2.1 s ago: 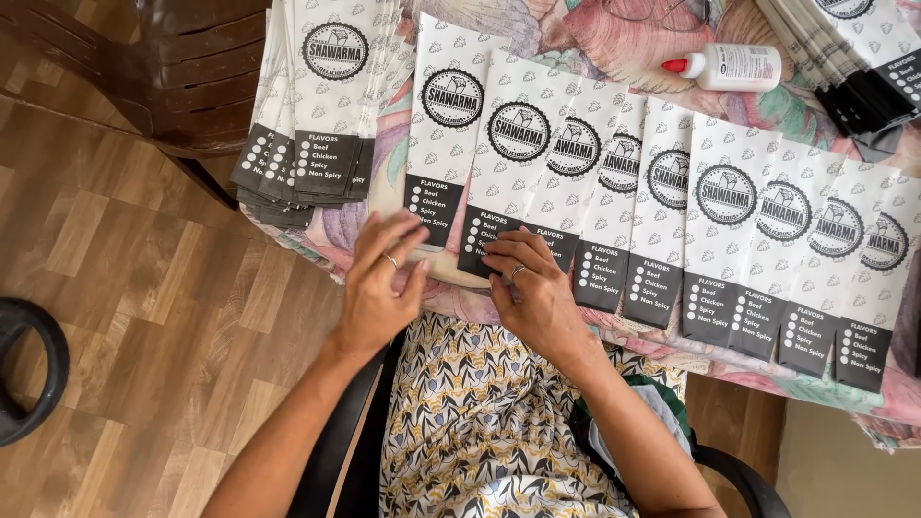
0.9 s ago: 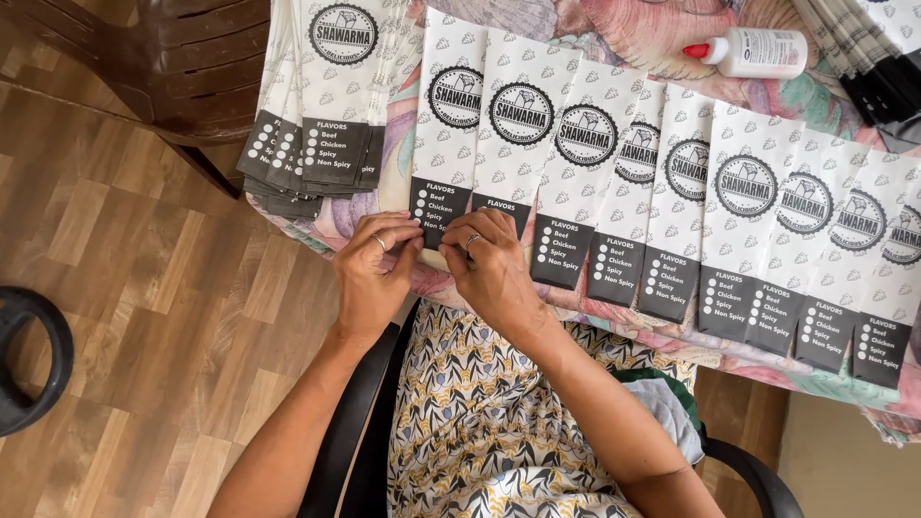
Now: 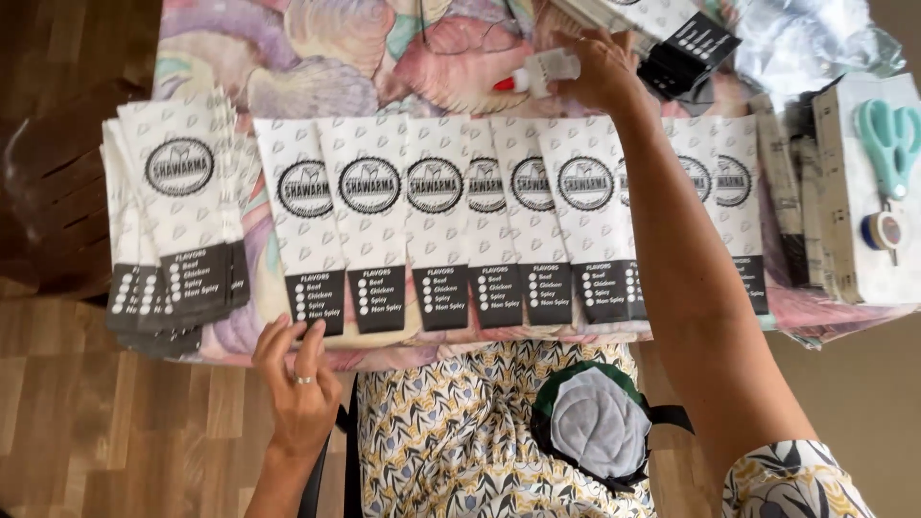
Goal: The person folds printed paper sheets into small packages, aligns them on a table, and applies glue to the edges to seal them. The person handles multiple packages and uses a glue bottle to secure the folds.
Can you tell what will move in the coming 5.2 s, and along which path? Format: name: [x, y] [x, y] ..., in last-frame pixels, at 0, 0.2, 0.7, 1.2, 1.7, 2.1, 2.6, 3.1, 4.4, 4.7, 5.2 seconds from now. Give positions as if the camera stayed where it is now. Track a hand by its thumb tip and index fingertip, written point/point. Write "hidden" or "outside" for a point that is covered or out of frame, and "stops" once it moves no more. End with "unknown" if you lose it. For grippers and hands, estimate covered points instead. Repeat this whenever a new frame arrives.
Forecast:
white glue bottle with red tip: [547, 70] [553, 71] [877, 219] [892, 322] [880, 326] [880, 327] [866, 330] [880, 341] [871, 335] [864, 351] [811, 330]
left hand: [303, 341]/[318, 325] [347, 324]/[346, 322] [685, 252]/[691, 241] [720, 308]/[722, 294] [715, 324]/[726, 295] [713, 325]/[727, 295] [714, 324]/[729, 295] [725, 311]/[729, 295] [710, 292]/[723, 297] [696, 283]/[707, 287] [670, 324]/[678, 301]
right hand: [554, 90]/[556, 31] [565, 106]/[573, 60] [856, 237]/[863, 225] [849, 326]/[892, 328] [827, 328]/[869, 330] [828, 331]/[871, 335] [818, 332]/[862, 336] [840, 343]/[883, 347] [829, 336]/[872, 345] [842, 353]/[872, 360] [762, 335]/[803, 330]

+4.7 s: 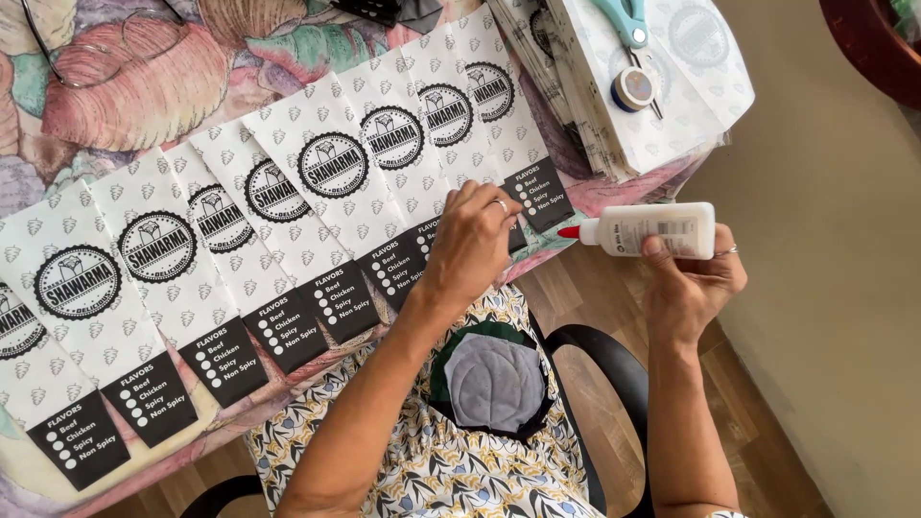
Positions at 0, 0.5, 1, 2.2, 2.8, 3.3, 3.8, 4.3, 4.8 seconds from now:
white glue bottle with red tip: [649, 232] [582, 240] [568, 247] [562, 251] [562, 251] [524, 264] [537, 257] [517, 266] [535, 260]
left hand: [503, 216]/[516, 215] [500, 265]/[497, 240] [496, 268]/[499, 238] [487, 244]/[497, 239] [452, 269]/[453, 263] [452, 293]/[450, 267] [457, 283]/[449, 265] [439, 270]/[451, 267] [437, 270]/[451, 270]
right hand: [647, 232]/[675, 226] [565, 251]/[598, 229] [555, 258]/[589, 236] [553, 259]/[585, 240] [559, 257]/[587, 240] [509, 277]/[538, 253] [523, 268]/[551, 247] [508, 279]/[536, 257] [524, 271]/[552, 249]

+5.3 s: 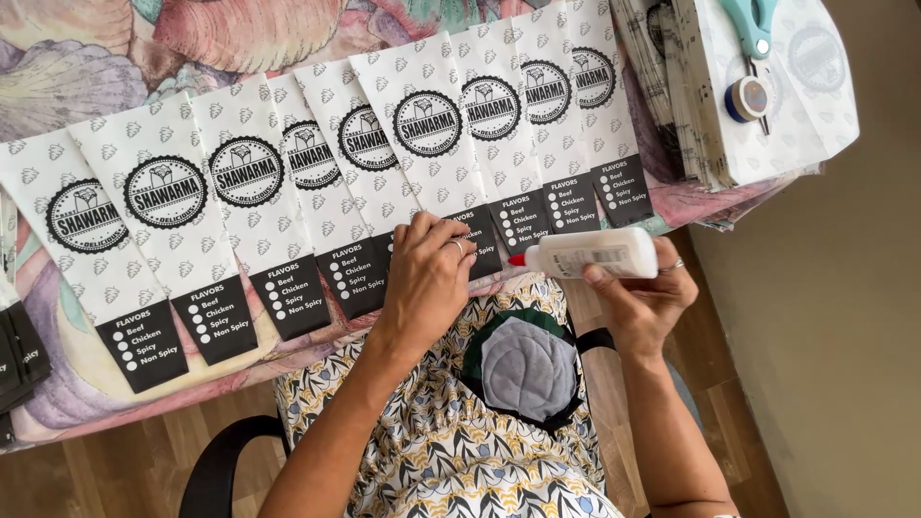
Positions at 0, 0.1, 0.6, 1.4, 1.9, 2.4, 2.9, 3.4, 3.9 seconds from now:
white glue bottle with red tip: [593, 255] [577, 257] [533, 269] [581, 261] [569, 259] [581, 257] [504, 266] [506, 264] [524, 260]
left hand: [469, 253]/[474, 249] [468, 262]/[470, 255] [472, 289]/[473, 251] [475, 271]/[473, 250] [453, 260]/[474, 251] [453, 251]/[474, 250] [414, 291]/[418, 271] [410, 303]/[417, 268] [417, 291]/[416, 269]
right hand: [582, 267]/[617, 249] [569, 272]/[602, 253] [528, 280]/[554, 258] [571, 273]/[600, 253] [558, 271]/[584, 249] [570, 267]/[599, 248] [499, 283]/[524, 253] [497, 281]/[521, 255] [514, 278]/[539, 252]

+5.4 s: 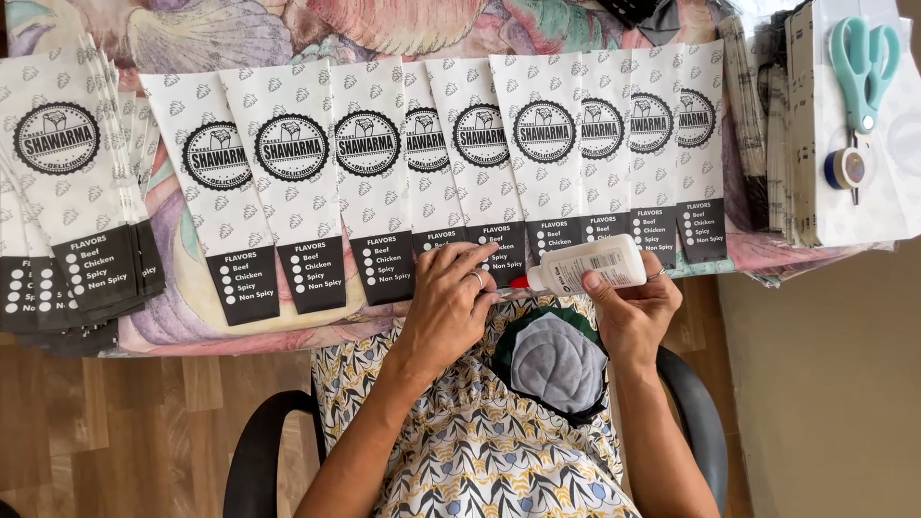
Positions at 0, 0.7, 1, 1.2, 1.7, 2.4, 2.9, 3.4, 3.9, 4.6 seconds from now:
white glue bottle with red tip: [587, 268] [578, 268] [602, 264] [586, 275] [556, 282] [586, 279] [546, 275] [494, 280] [484, 281] [502, 282]
left hand: [492, 293]/[487, 295] [492, 290]/[486, 296] [490, 286]/[485, 295] [490, 287]/[488, 295] [474, 289]/[489, 274] [462, 288]/[494, 258] [431, 284]/[440, 258] [428, 310]/[430, 256] [430, 309]/[429, 256] [420, 289]/[427, 255]
right hand: [581, 276]/[605, 259] [576, 279]/[602, 261] [594, 273]/[621, 255] [578, 284]/[608, 267] [550, 294]/[578, 274] [584, 289]/[611, 272] [542, 286]/[572, 266] [493, 296]/[516, 272] [482, 296]/[505, 274] [499, 296]/[524, 273]

